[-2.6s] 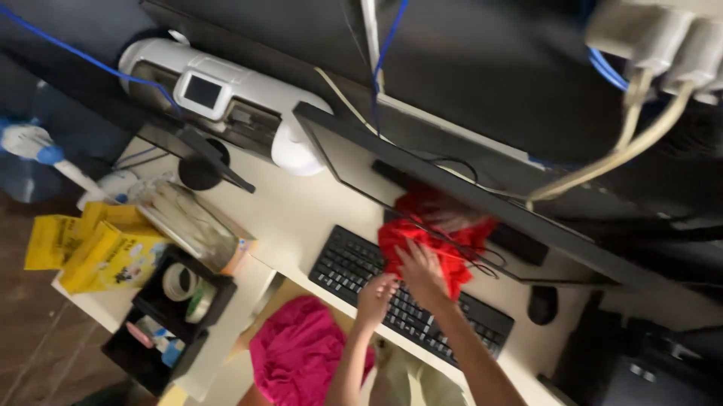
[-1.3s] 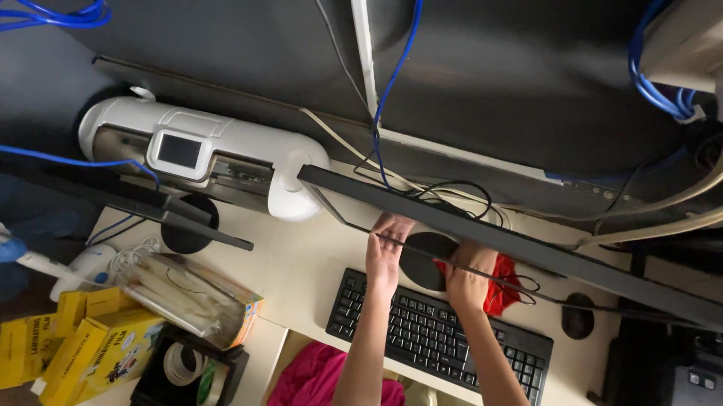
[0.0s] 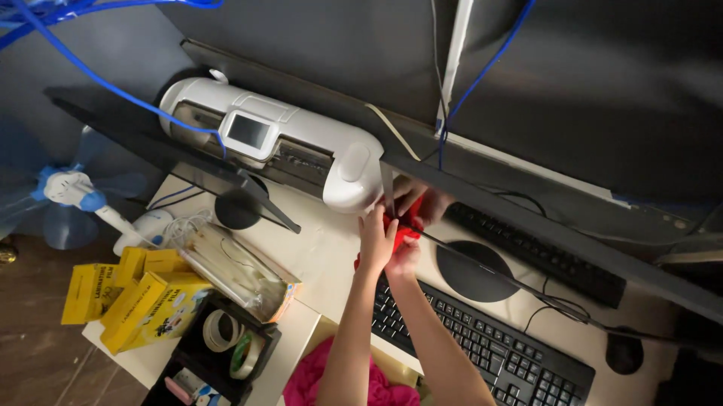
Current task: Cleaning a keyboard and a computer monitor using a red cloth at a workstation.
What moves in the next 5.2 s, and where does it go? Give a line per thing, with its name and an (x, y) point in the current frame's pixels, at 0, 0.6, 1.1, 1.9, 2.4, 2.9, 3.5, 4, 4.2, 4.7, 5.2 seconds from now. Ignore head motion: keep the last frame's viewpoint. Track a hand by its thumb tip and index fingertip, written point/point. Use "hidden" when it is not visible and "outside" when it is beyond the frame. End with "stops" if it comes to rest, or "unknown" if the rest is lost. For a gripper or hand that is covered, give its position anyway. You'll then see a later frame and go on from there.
red cloth: (400, 237) (402, 251) (397, 233) (455, 283) (493, 296) (577, 346) (721, 370) outside outside outside (623, 312)
black monitor with round base: (531, 248) (530, 248) (528, 247) (534, 261) (525, 264) (494, 249) (503, 248) (667, 340) (704, 373) outside (647, 394)
left hand: (395, 222)/(384, 203) (391, 219)/(387, 208) (394, 220)/(388, 210) (392, 222)/(388, 210) (465, 267)/(463, 257) (507, 287)/(513, 280) (629, 379)/(630, 364) outside outside (653, 376)/(685, 347) (447, 255)/(434, 220)
right hand: (406, 236)/(399, 217) (416, 241)/(420, 233) (400, 231)/(404, 221) (487, 282)/(493, 273) (509, 294)/(513, 281) (611, 344)/(622, 333) (711, 386)/outside outside outside outside (590, 303)/(564, 284)

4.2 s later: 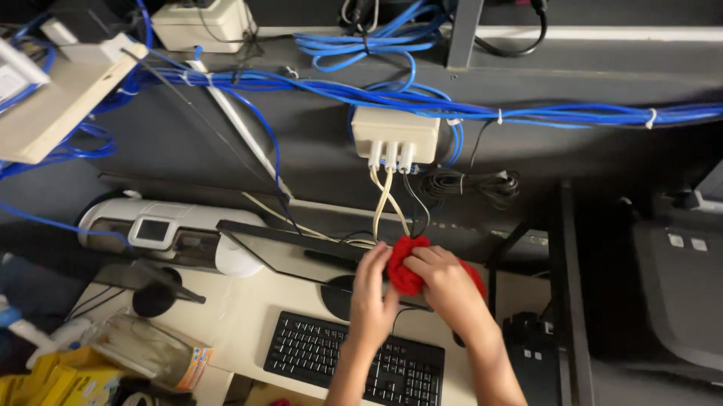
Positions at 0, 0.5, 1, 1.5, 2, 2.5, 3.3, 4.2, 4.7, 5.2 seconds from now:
red cloth: (416, 266) (402, 272) (327, 253) (248, 229) (180, 233) (212, 223) (268, 286) (418, 257) (426, 337) (354, 370)
black monitor with round base: (337, 262) (330, 274) (314, 278) (322, 264) (303, 250) (319, 258) (318, 266) (337, 266) (336, 290) (301, 337)
left hand: (393, 280)/(387, 249) (324, 272)/(322, 251) (242, 248)/(226, 229) (196, 238)/(201, 225) (154, 237)/(155, 223) (213, 229)/(210, 218) (254, 275)/(251, 271) (347, 255)/(346, 248) (345, 281)/(338, 294) (284, 338)/(250, 326)
right hand: (427, 279)/(409, 262) (380, 270)/(367, 264) (312, 253)/(298, 247) (235, 235)/(224, 227) (161, 235)/(139, 208) (227, 237)/(229, 220) (229, 249)/(225, 231) (437, 280)/(415, 253) (438, 332)/(405, 307) (353, 371)/(318, 348)

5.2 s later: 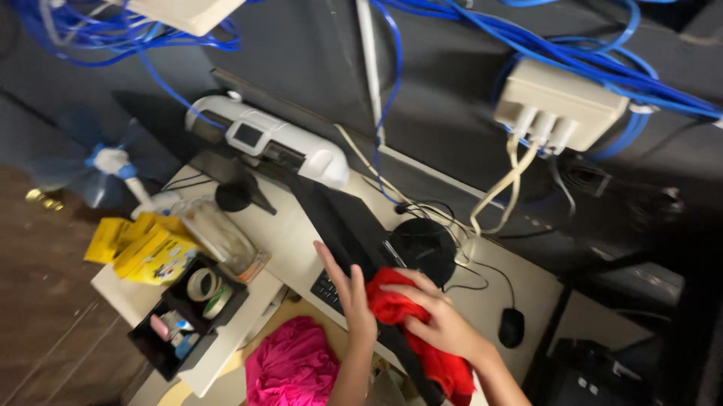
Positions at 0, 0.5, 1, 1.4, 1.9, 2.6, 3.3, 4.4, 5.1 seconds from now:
red cloth: (412, 321) (331, 217) (356, 259) (340, 217) (411, 296) (377, 216) (377, 236) (398, 285) (407, 331)
black monitor with round base: (367, 271) (379, 285) (356, 264) (363, 263) (359, 257) (373, 276) (367, 275) stops
left hand: (353, 266)/(323, 243) (355, 268)/(309, 241) (350, 276)/(309, 239) (355, 274)/(318, 234) (357, 261)/(318, 235) (359, 264)/(322, 232) (359, 263)/(322, 229) (368, 265)/(336, 231) (363, 270)/(329, 235)
right hand: (410, 321)/(384, 288) (314, 197)/(301, 177) (334, 226)/(334, 212) (323, 188)/(321, 179) (402, 290)/(393, 285) (361, 221)/(355, 221) (367, 254)/(364, 249) (404, 302)/(386, 272) (413, 355)/(404, 323)

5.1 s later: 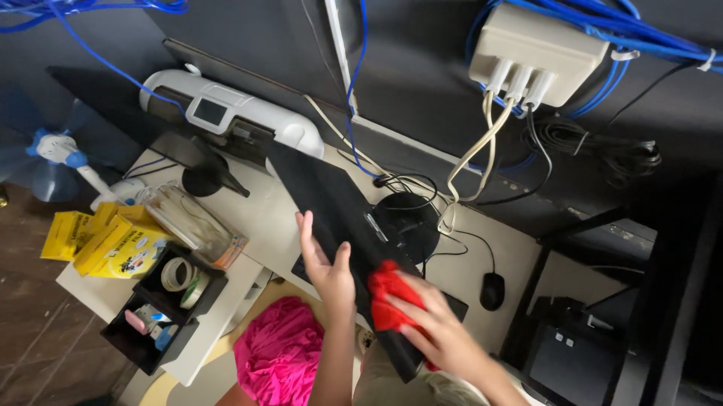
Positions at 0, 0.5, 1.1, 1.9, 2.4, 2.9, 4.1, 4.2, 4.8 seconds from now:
red cloth: (398, 304) (415, 283) (448, 327) (432, 287) (431, 285) (412, 246) (393, 242) (393, 239) (367, 214)
left hand: (348, 247)/(309, 213) (332, 259)/(296, 229) (328, 258)/(292, 229) (328, 257)/(295, 227) (333, 260)/(304, 230) (338, 259)/(313, 230) (333, 265)/(312, 241) (327, 265)/(306, 243) (323, 273)/(305, 257)
right hand: (405, 328)/(394, 297) (406, 258)/(404, 248) (441, 317)/(440, 302) (428, 275)/(421, 265) (415, 266)/(413, 261) (405, 236)/(402, 222) (379, 216)/(373, 214) (371, 219)/(368, 215) (346, 198)/(336, 187)

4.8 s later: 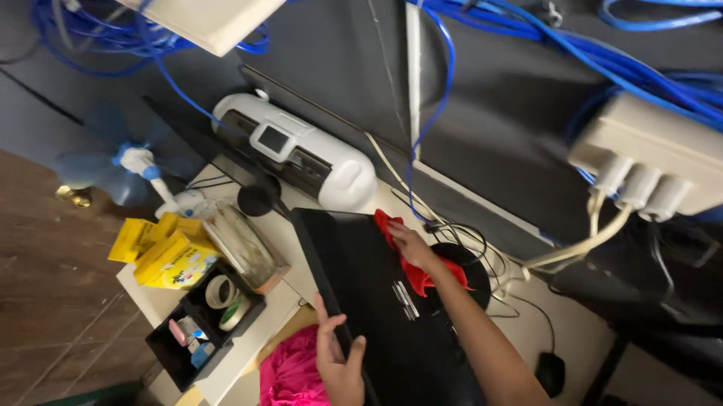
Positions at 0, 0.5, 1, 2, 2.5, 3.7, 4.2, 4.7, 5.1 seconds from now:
red cloth: (415, 259) (409, 248) (362, 249) (479, 339) (509, 310) (503, 313) (513, 319) (485, 372) (530, 380)
black monitor with round base: (382, 321) (388, 317) (388, 316) (403, 314) (406, 309) (426, 309) (458, 286) (456, 278) (451, 276)
left hand: (362, 337)/(345, 317) (367, 335)/(354, 318) (371, 338)/(358, 319) (403, 323)/(393, 299) (407, 323)/(397, 297) (444, 312)/(440, 288) (491, 278)/(490, 250) (489, 275)/(488, 246) (486, 274)/(483, 244)
right hand: (395, 239)/(386, 226) (398, 237)/(392, 226) (366, 261)/(350, 251) (472, 302)/(476, 299) (502, 282)/(510, 276) (507, 272)/(506, 267) (515, 289)/(524, 279) (486, 341)/(497, 310) (487, 326)/(492, 325)

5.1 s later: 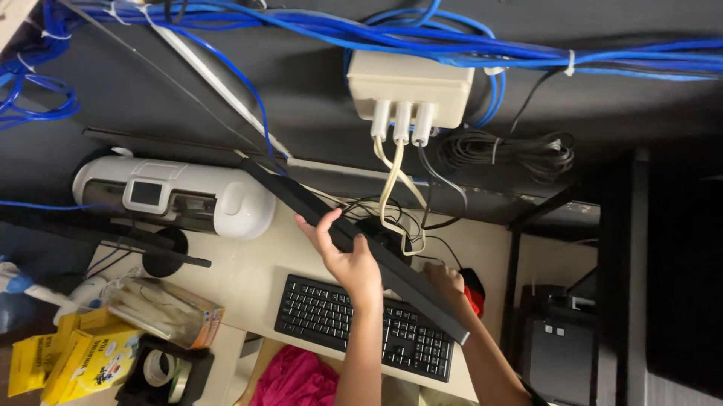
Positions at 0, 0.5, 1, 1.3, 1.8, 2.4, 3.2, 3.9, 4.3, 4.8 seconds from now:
red cloth: (473, 300) (482, 314) (470, 353) (441, 346) (447, 314) (453, 306) (356, 370) outside outside (290, 381)
black monitor with round base: (356, 248) (355, 244) (360, 242) (370, 242) (364, 230) (363, 221) (379, 208) stops
left hand: (360, 235)/(340, 211) (366, 231)/(342, 212) (369, 231)/(347, 215) (380, 233)/(370, 218) (399, 258)/(363, 229) (383, 246)/(351, 218) (351, 355)/(341, 341) (232, 400)/(244, 397) outside (228, 361)/(248, 339)
right hand: (424, 274)/(429, 270) (443, 278)/(447, 275) (455, 322)/(464, 288) (446, 321)/(460, 318) (452, 281)/(470, 274) (457, 269)/(475, 252) (361, 378)/(347, 344) (287, 394)/(292, 383) outside/(273, 394) (303, 397)/(306, 376)

